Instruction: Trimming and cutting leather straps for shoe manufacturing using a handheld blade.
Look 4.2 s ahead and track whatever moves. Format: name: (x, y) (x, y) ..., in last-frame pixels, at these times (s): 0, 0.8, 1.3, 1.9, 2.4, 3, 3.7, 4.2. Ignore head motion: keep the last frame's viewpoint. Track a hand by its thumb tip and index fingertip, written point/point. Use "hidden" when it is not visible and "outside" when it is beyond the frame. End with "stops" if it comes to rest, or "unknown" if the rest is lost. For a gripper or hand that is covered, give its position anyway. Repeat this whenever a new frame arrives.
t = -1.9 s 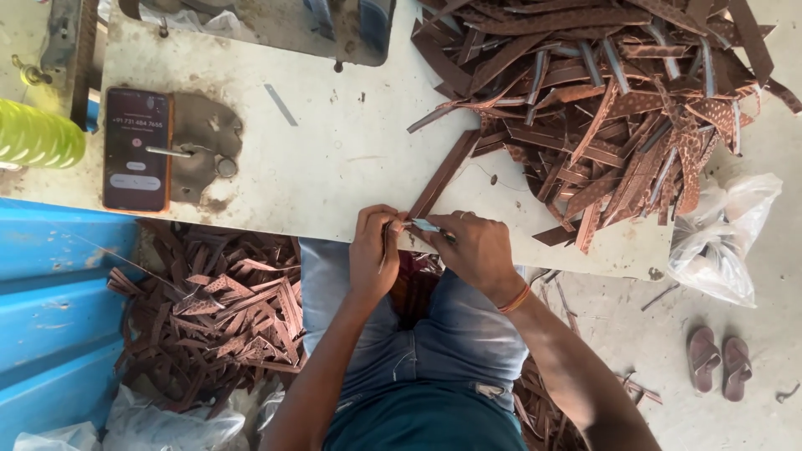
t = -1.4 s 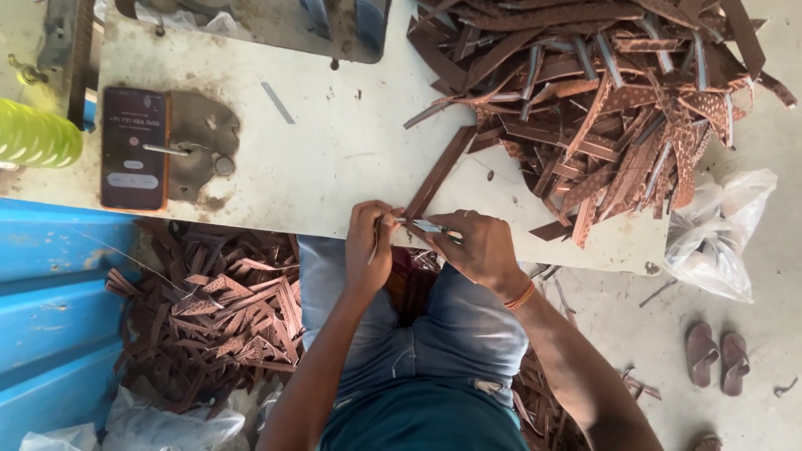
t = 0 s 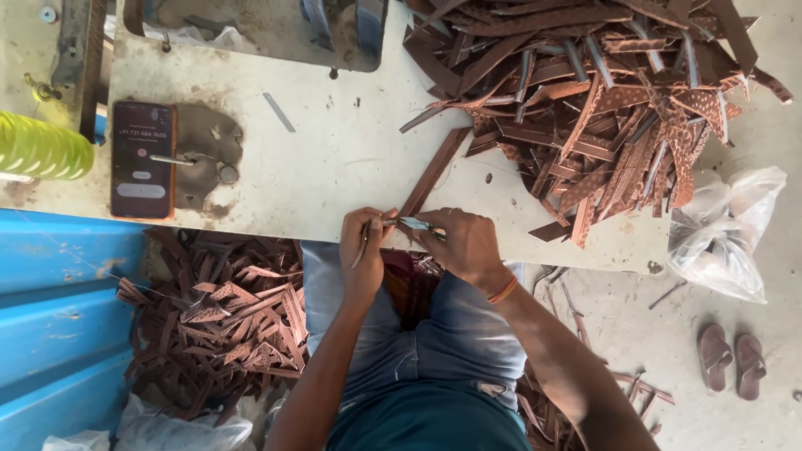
small metal thread snips: (419, 224) (415, 229) (430, 238) (404, 282) (721, 144) (714, 188) (675, 135) (653, 346)
brown V-shaped leather strap: (419, 194) (418, 196) (437, 196) hidden hidden hidden hidden hidden
brown V-shaped leather strap: hidden hidden hidden hidden (714, 119) (695, 146) (670, 104) (613, 305)
left hand: (376, 219)/(381, 218) (367, 220)/(374, 215) (263, 280)/(279, 271) (395, 253)/(406, 246) (411, 258)/(416, 256) (414, 258)/(415, 257) (418, 263)/(420, 260) (470, 319)/(455, 280)
right hand: (417, 231)/(415, 220) (413, 236)/(413, 222) (428, 250)/(431, 215) (404, 290)/(392, 255) (703, 138)/(732, 124) (722, 171)/(719, 174) (672, 139)/(687, 122) (629, 317)/(637, 290)

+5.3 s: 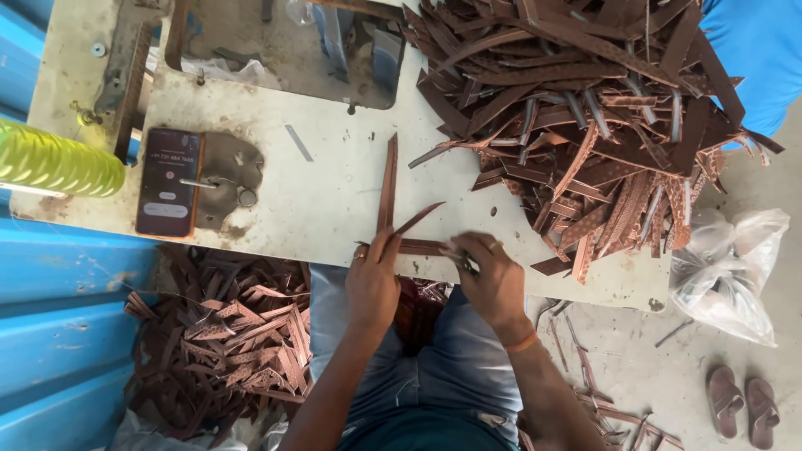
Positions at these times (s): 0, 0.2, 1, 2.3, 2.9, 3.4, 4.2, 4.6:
small metal thread snips: (461, 261) (456, 239) (459, 257) (437, 251) (438, 250) (431, 248) stops
brown V-shaped leather strap: (386, 223) (383, 224) (428, 218) stops
left hand: (392, 267)/(390, 236) (410, 261)/(407, 243) (416, 252)/(415, 240) (413, 246)/(415, 244) (407, 241)/(411, 241) (409, 247)/(412, 244) (403, 243)/(409, 241) (404, 241)/(408, 240)
right hand: (457, 262)/(451, 238) (452, 241)/(449, 212) (434, 261)/(441, 245) (443, 256)/(437, 244) stops

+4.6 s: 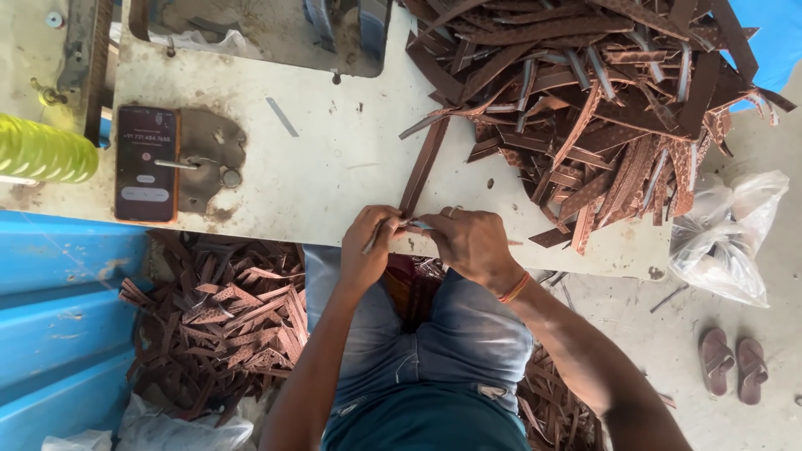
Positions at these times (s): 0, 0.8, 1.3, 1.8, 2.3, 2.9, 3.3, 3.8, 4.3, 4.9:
right hand: (431, 228)/(423, 221) (429, 227)/(422, 215) (426, 223)/(423, 217) (424, 236)/(418, 222) (425, 231)/(421, 225) (415, 239)/(411, 227) (417, 240)/(411, 226) (427, 235)/(417, 226) (429, 239)/(420, 225) (419, 230)/(413, 222)

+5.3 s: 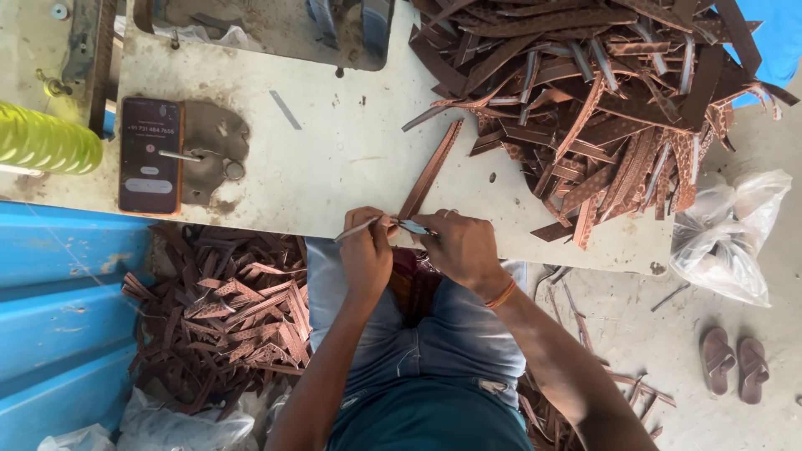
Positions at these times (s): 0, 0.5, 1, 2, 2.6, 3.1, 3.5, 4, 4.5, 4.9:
small metal thread snips: (416, 228) (414, 226) (418, 250) (746, 210) (484, 318) (494, 277) (448, 220) (441, 243) (459, 232) (473, 232)
brown V-shaped leather strap: hidden hidden hidden (712, 163) (447, 262) (394, 213) (401, 191) (423, 200) (414, 194) (428, 194)
wide dark brown V-shaped leather strap: (680, 118) (680, 118) (680, 118) (669, 168) (703, 110) stops
left hand: (383, 217)/(388, 222) (373, 218)/(380, 219) (400, 280)/(407, 283) (421, 259)/(413, 245) (439, 263)/(443, 243) (385, 219)/(370, 200) (393, 233)/(392, 219) (407, 232)/(402, 223) (422, 221)/(417, 219) (417, 223)/(412, 220)
right hand: (415, 236)/(414, 222) (417, 230)/(410, 219) (415, 258)/(410, 229) (721, 194)/(747, 169) (468, 306)/(480, 273) (483, 277)/(487, 255) (449, 229)/(444, 200) (427, 246)/(431, 228) (456, 230)/(455, 214) (453, 234)/(466, 209)

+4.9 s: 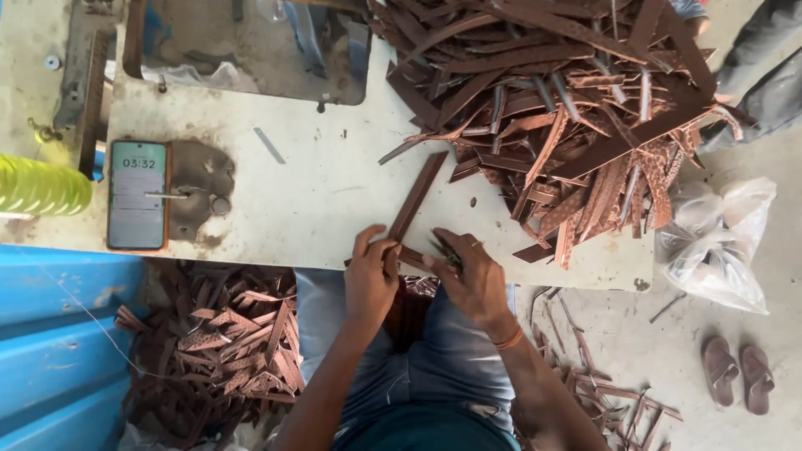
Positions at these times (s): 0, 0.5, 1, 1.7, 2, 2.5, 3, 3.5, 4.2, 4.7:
small metal thread snips: (447, 254) (419, 254) (414, 254) (413, 251) (408, 248) (409, 251) (407, 253) (413, 248) stops
right hand: (429, 258)/(440, 232) (423, 259)/(418, 244) (420, 259)/(411, 245) (419, 257)/(411, 243) (414, 251)/(406, 239) (416, 257)/(408, 243) (409, 254)/(405, 245) (413, 257)/(412, 242) stops

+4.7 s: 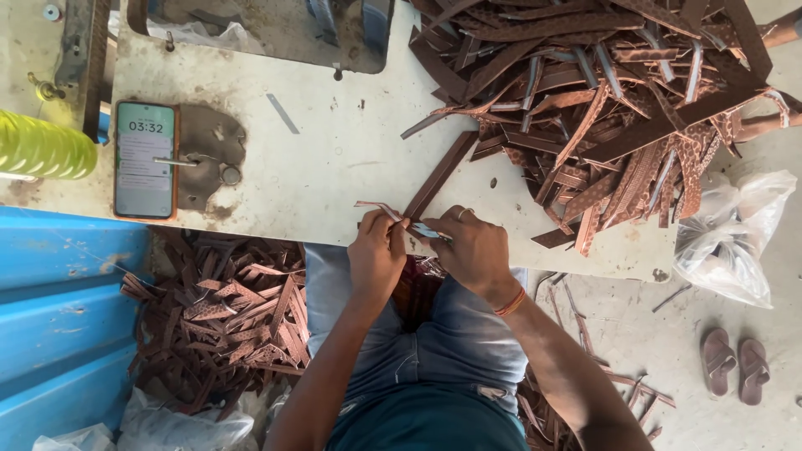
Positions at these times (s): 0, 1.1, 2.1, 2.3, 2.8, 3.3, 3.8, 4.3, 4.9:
small metal thread snips: (430, 232) (421, 224) (422, 227) (422, 228) (422, 227) (420, 223) stops
left hand: (403, 222)/(398, 224) (400, 220)/(393, 225) (390, 216)/(385, 222) (390, 216)/(386, 222) (396, 221)/(389, 225) (386, 212)/(386, 221) (378, 212)/(382, 210) stops
right hand: (425, 237)/(427, 223) (426, 227)/(421, 216) (420, 235)/(420, 220) (421, 237)/(422, 222) (417, 231)/(420, 221) (420, 228)/(420, 219) (412, 229)/(420, 215) (409, 234)/(416, 220) (407, 230)/(412, 219)

